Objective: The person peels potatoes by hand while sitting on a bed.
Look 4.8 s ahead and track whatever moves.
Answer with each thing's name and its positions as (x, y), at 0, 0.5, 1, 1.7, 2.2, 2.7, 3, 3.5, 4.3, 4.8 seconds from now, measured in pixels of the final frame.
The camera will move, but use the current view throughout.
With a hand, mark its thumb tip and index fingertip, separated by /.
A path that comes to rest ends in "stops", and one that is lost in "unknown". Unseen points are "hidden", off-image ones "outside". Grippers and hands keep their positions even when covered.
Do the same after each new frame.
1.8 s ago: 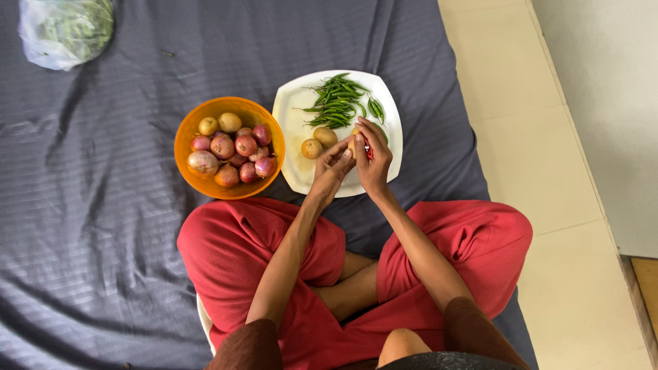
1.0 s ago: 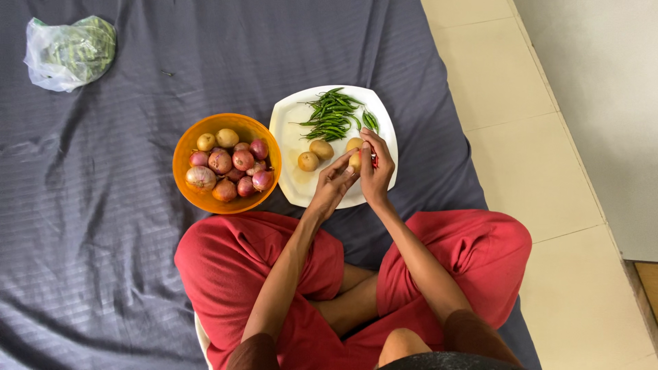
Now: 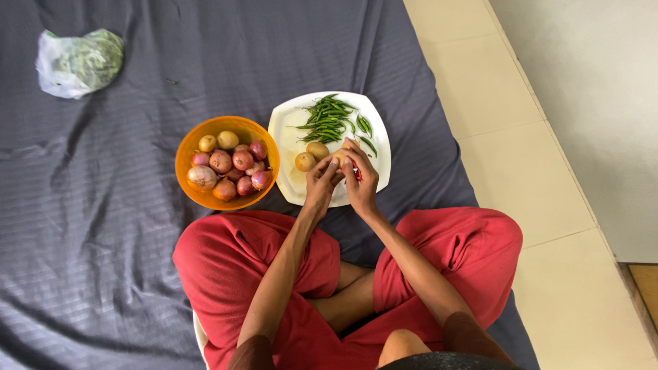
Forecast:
small yellow potato: (340, 158) (344, 158) (342, 165) (337, 152) (349, 173) (343, 155) (348, 159) (340, 162) (345, 161) (342, 166)
red peeler: (358, 174) (363, 161) (363, 172) (355, 166) (370, 172) (361, 166) (367, 159) (354, 182) (367, 161) (361, 171)
round yellow-brown potato: (304, 161) (304, 161) (304, 161) (300, 153) (285, 140) stops
left hand: (333, 161)/(340, 154) (336, 158)/(344, 152) (332, 165)/(338, 158) (330, 154)/(332, 142) (349, 180)/(346, 160) (344, 163)/(342, 147) (346, 167)/(348, 153) (340, 169)/(339, 152) (350, 173)/(338, 154) (350, 176)/(340, 157)
right hand: (347, 160)/(342, 149) (354, 146)/(348, 136) (352, 159)/(348, 149) (343, 152)/(340, 142) (359, 157)/(355, 147) (349, 151)/(345, 141) (359, 144)/(352, 135) (344, 167)/(341, 154) (358, 150)/(351, 140) (350, 158)/(345, 148)

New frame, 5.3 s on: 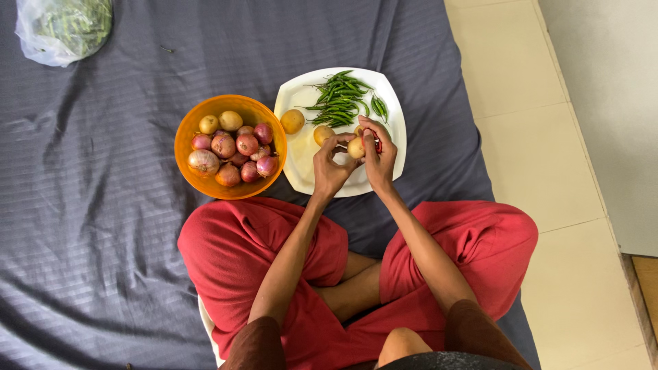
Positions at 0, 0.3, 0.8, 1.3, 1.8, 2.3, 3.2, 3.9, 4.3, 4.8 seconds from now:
red peeler: (377, 146) (364, 152) (386, 147) (367, 145) (375, 153) (373, 153) (369, 154) (370, 162) (388, 146) (383, 147)
left hand: (363, 159)/(352, 135) (359, 160)/(348, 135) (364, 160)/(358, 139) (360, 158)/(355, 137) (345, 151)/(355, 140) (349, 150)/(349, 130) (353, 151)/(348, 128) (346, 153)/(341, 133) (365, 165)/(366, 142) (350, 145)/(353, 127)
right hand: (367, 133)/(360, 123) (367, 139)/(356, 130) (371, 130)/(366, 121) (363, 133)/(358, 129) (362, 141)/(359, 135) (360, 134)/(355, 127) (357, 138)/(352, 127) (358, 149)/(354, 135) (378, 132)/(372, 121) (374, 132)/(365, 123)

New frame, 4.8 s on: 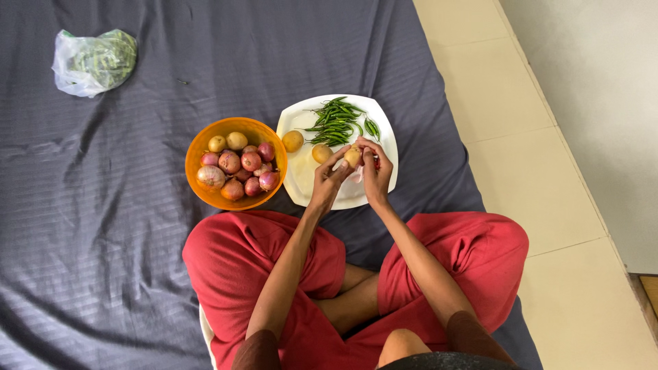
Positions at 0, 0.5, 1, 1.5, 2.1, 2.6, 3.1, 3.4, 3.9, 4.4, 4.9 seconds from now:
small yellow potato: (353, 157) (358, 171) (345, 152) (336, 156) (347, 158) (335, 154) (354, 166) (353, 161) (338, 161) (356, 162) (335, 157)
red peeler: (376, 163) (379, 161) (355, 155) (350, 170) (363, 155) (350, 172) (370, 152) (369, 149) (350, 174) (369, 158) (352, 172)
left hand: (346, 163)/(349, 146) (360, 183)/(359, 160) (345, 165)/(345, 147) (332, 163)/(336, 148) (338, 158)/(346, 147) (335, 162)/(337, 149) (358, 177)/(354, 163) (358, 170)/(356, 153) (340, 167)/(341, 155) (357, 170)/(358, 155) (335, 160)/(336, 148)
right hand: (367, 149)/(359, 142) (372, 155)/(370, 143) (347, 154)/(350, 140) (343, 171)/(345, 152) (356, 148)/(352, 139) (343, 170)/(344, 153) (364, 147)/(358, 136) (364, 144)/(359, 132) (343, 170)/(341, 156) (362, 145)/(356, 139) (341, 163)/(337, 151)

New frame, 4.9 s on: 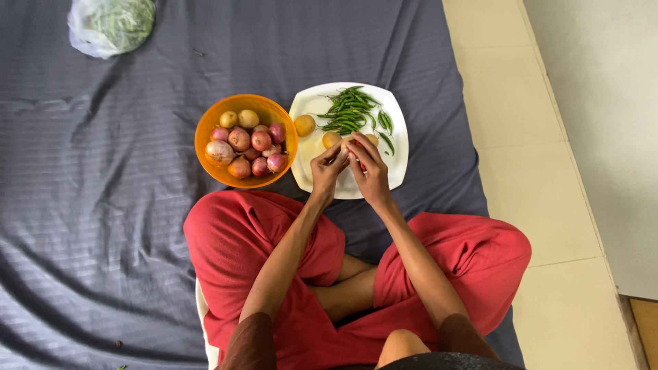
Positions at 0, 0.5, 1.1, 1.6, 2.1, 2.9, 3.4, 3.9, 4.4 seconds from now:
small yellow potato: (344, 147) (350, 152) (356, 158) (357, 156) (364, 153) (359, 150) (357, 151) (355, 151) (361, 151)
red peeler: (361, 164) (377, 160) (372, 160) (366, 171) (377, 153) (373, 160) (374, 160) (375, 160) (371, 151)
left hand: (344, 151)/(345, 139) (362, 165)/(367, 153) (350, 152)/(354, 143) (355, 155)/(359, 138) (360, 156)/(365, 141) (354, 154)/(359, 140) (350, 152)/(355, 138) (347, 154)/(352, 140) (361, 159)/(363, 141)
right hand: (350, 154)/(348, 141) (367, 145)/(365, 137) (362, 146)/(359, 140) (359, 155)/(355, 145) (371, 139)/(366, 131) (365, 144)/(360, 134) (352, 152)/(348, 141) (366, 146)/(362, 134) (366, 139)/(363, 124)

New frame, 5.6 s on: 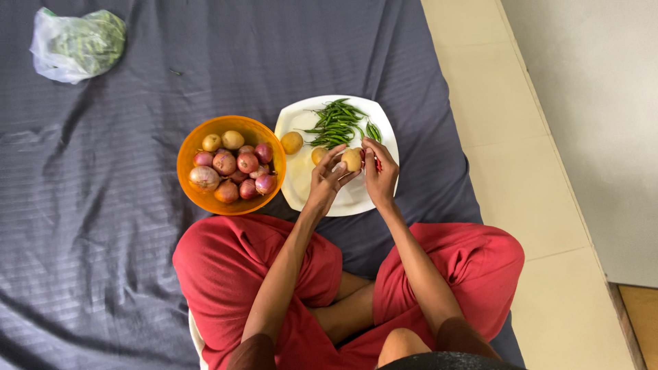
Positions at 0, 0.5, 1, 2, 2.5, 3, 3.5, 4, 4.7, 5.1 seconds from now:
red peeler: (376, 162) (355, 190) (376, 171) hidden hidden (366, 182) (365, 178) (363, 174) (374, 165) (377, 168)
left hand: (343, 164)/(345, 147) (346, 175)/(351, 161) (352, 170)/(361, 162) (343, 168)/(355, 162) (348, 169)/(351, 153) (348, 181)/(357, 169) (344, 170)/(351, 164) (348, 176)/(357, 164) (350, 168)/(356, 156) (340, 170)/(345, 155)
right hand: (369, 149)/(366, 138) (347, 180)/(345, 168) (370, 154)/(363, 143) (349, 172)/(345, 162) (352, 165)/(348, 152) (357, 168)/(356, 157) (338, 170)/(334, 157) (362, 164)/(358, 150) (367, 149)/(364, 138) (350, 172)/(349, 160)

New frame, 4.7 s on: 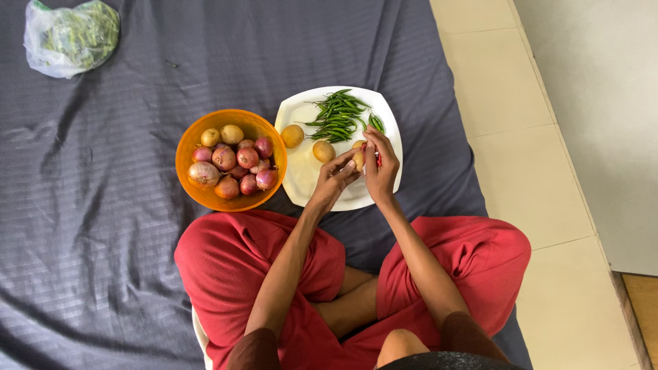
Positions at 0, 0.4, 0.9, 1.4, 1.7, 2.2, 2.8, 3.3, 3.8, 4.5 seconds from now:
red peeler: (377, 159) (380, 162) (383, 166) (372, 169) (365, 170) (374, 165) (369, 185) (366, 173) (358, 189) (371, 162)
left hand: (352, 162)/(358, 150) (342, 165)/(347, 149) (356, 173)/(363, 157) (344, 173)/(350, 168) (354, 176)/(363, 167) (348, 160)/(354, 145) (346, 166)/(356, 156) (354, 167)/(360, 161) (344, 167)/(355, 160) (352, 164)/(346, 143)
right hand: (370, 143)/(366, 131) (353, 167)/(351, 155) (376, 149)/(372, 135) (336, 176)/(329, 165) (364, 157)/(359, 146) (366, 150)/(362, 140) (361, 166)/(359, 155) (357, 157)/(355, 146) (352, 174)/(345, 165) (363, 149)/(355, 145)

